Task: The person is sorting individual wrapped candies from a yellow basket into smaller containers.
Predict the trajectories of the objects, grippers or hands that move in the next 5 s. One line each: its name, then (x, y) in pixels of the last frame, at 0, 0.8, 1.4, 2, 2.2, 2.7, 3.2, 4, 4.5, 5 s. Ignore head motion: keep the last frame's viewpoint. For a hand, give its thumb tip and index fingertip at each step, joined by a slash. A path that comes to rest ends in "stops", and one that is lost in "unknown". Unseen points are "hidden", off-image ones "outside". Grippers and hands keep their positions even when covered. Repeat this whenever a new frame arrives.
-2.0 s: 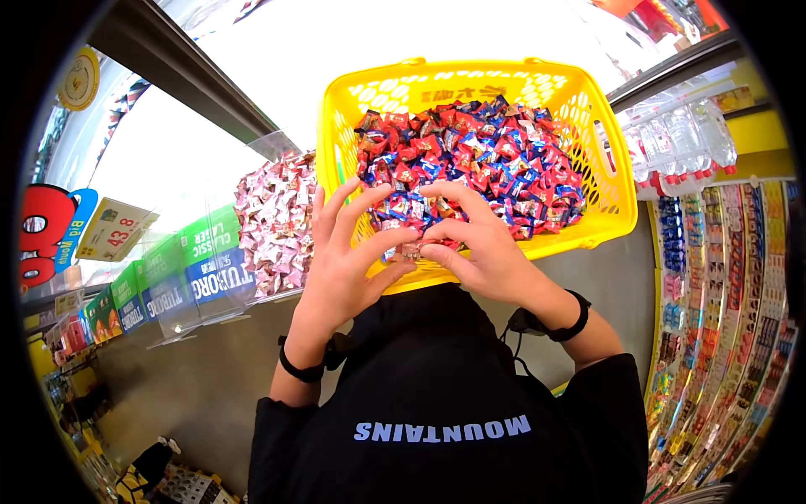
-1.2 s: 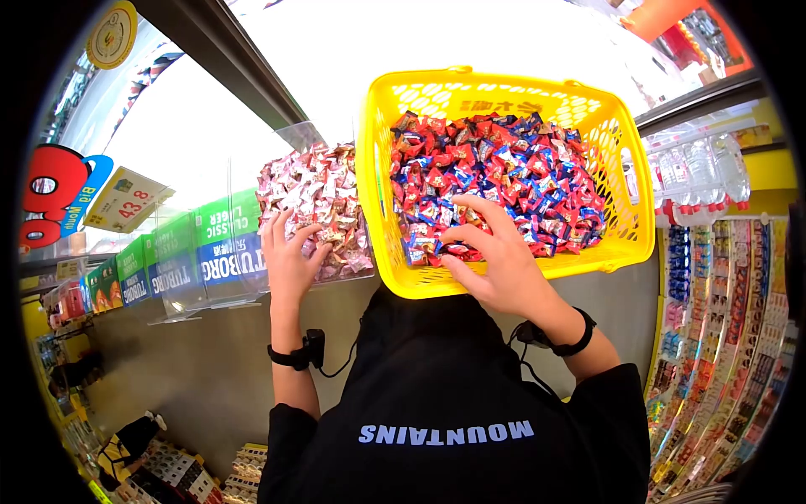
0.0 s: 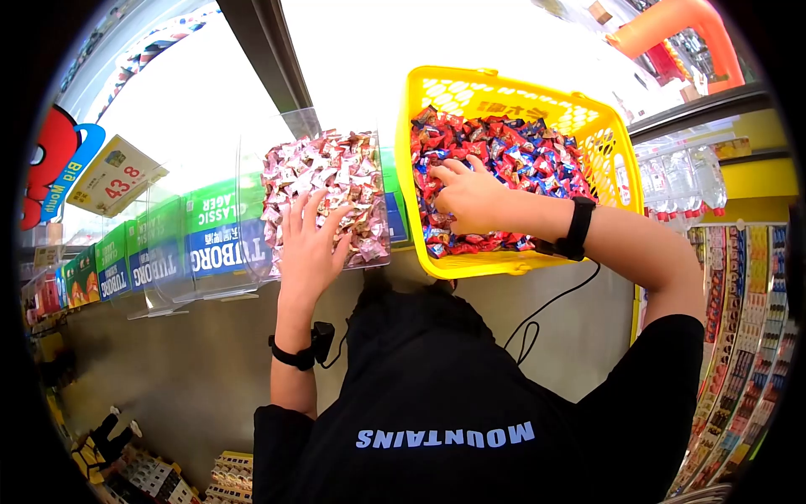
left hand: (341, 236)/(344, 208) (398, 208)/(416, 191) (397, 217)/(419, 199) (474, 253)/(478, 231) (475, 265)/(476, 247) (337, 226)/(327, 224) (352, 214)/(342, 200) (509, 233)/(508, 213) (518, 228)/(523, 204) (623, 149)/(628, 132)
right hand: (455, 229)/(447, 210) (467, 240)/(449, 210) (442, 236)/(440, 220) (499, 250)/(502, 236) (498, 262)/(503, 249) (501, 248)/(505, 236) (501, 247)/(506, 237) (622, 224)/(628, 215) stops

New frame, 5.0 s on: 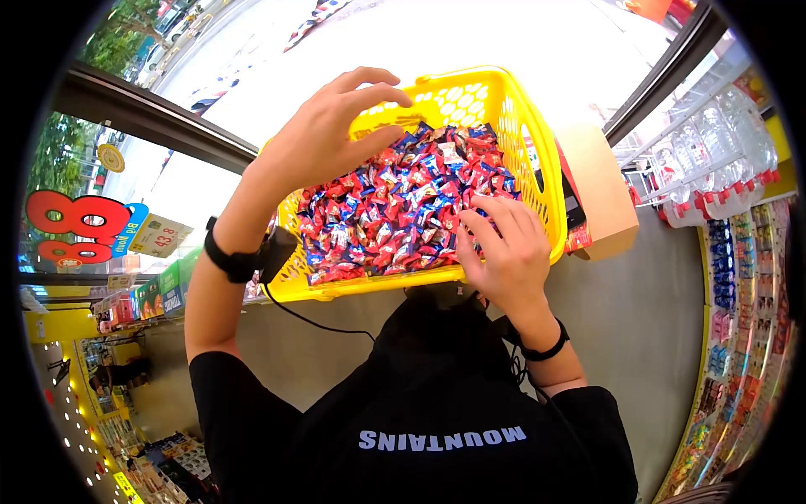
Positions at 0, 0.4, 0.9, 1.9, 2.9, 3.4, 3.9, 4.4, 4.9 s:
left hand: (392, 133)/(403, 103) (463, 180)/(476, 157) (456, 233)/(474, 200) (395, 243)/(410, 215) (432, 189)/(450, 148) (379, 235)/(418, 183) (365, 227)/(392, 198) (342, 248)/(383, 226) (383, 183)/(400, 148)
right hand: (466, 228)/(469, 216) (467, 224)/(471, 209) (471, 222)/(470, 202) (497, 216)/(504, 189) (495, 214)/(499, 188) stops

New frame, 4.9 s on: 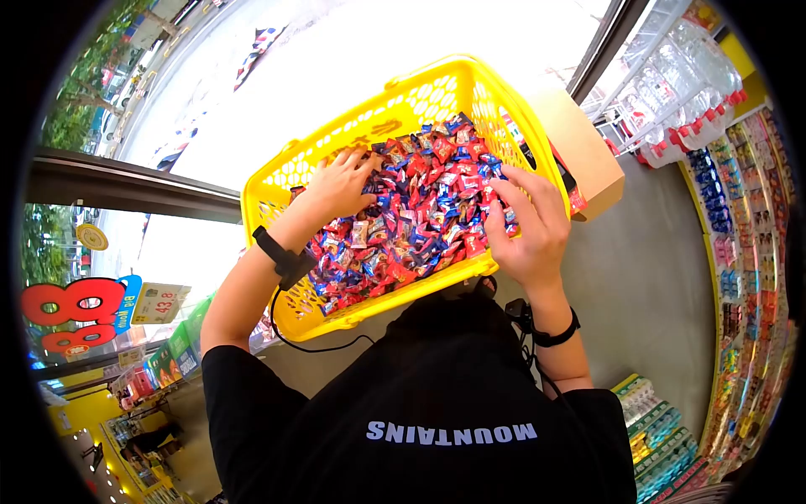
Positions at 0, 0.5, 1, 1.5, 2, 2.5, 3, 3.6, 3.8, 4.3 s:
pale pink wrapped candy: hidden hidden hidden hidden (445, 264) (380, 308) (262, 329) (268, 334) (263, 320) hidden
left hand: (373, 196)/(381, 157) (375, 205)/(379, 174) (376, 203)/(376, 169) (429, 302)/(444, 250) (436, 326)/(448, 267) (383, 319)/(371, 300) (261, 333)/(253, 326) (271, 341)/(266, 330) (266, 326)/(260, 316) (275, 292)/(260, 277)

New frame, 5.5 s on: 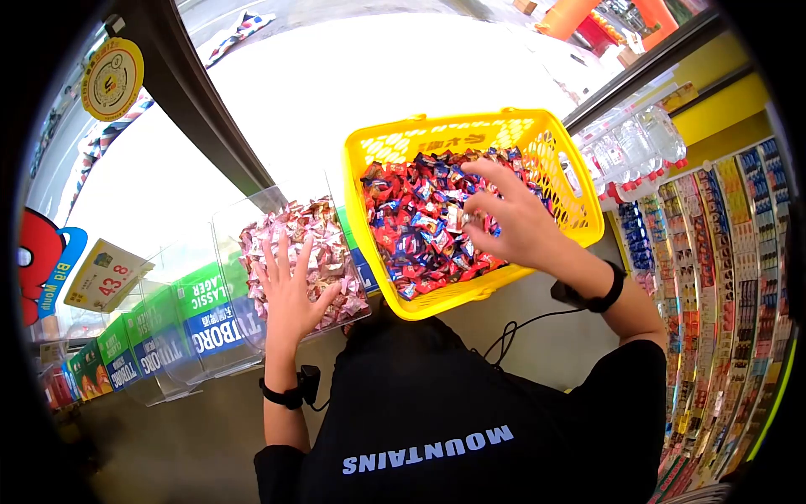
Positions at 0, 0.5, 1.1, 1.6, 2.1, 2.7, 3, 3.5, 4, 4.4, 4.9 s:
brown and pink wrapped candy: (467, 219) (387, 297) (393, 297) hidden hidden hidden hidden hidden hidden hidden hidden
pale pink wrapped candy: hidden hidden hidden hidden (456, 217) (453, 208) (429, 274) (399, 295) (316, 279) hidden hidden
left hand: (336, 288)/(309, 240) (380, 306)/(379, 297) (373, 307)/(375, 298) (312, 288)/(307, 287) (301, 290)/(294, 277) (306, 291)/(300, 277) (360, 296)/(350, 274) (388, 301)/(393, 288) (317, 287)/(307, 282) (307, 291)/(294, 289) (325, 299)/(310, 265)
right hand: (469, 226)/(473, 211) (404, 305)/(399, 289) (399, 304)/(405, 285) (457, 244)/(449, 205) (478, 239)/(465, 210) (459, 219)/(456, 204) (437, 276)/(439, 261) (410, 299)/(413, 286) (412, 294)/(411, 284) (410, 293)/(406, 282) (491, 248)/(486, 226)

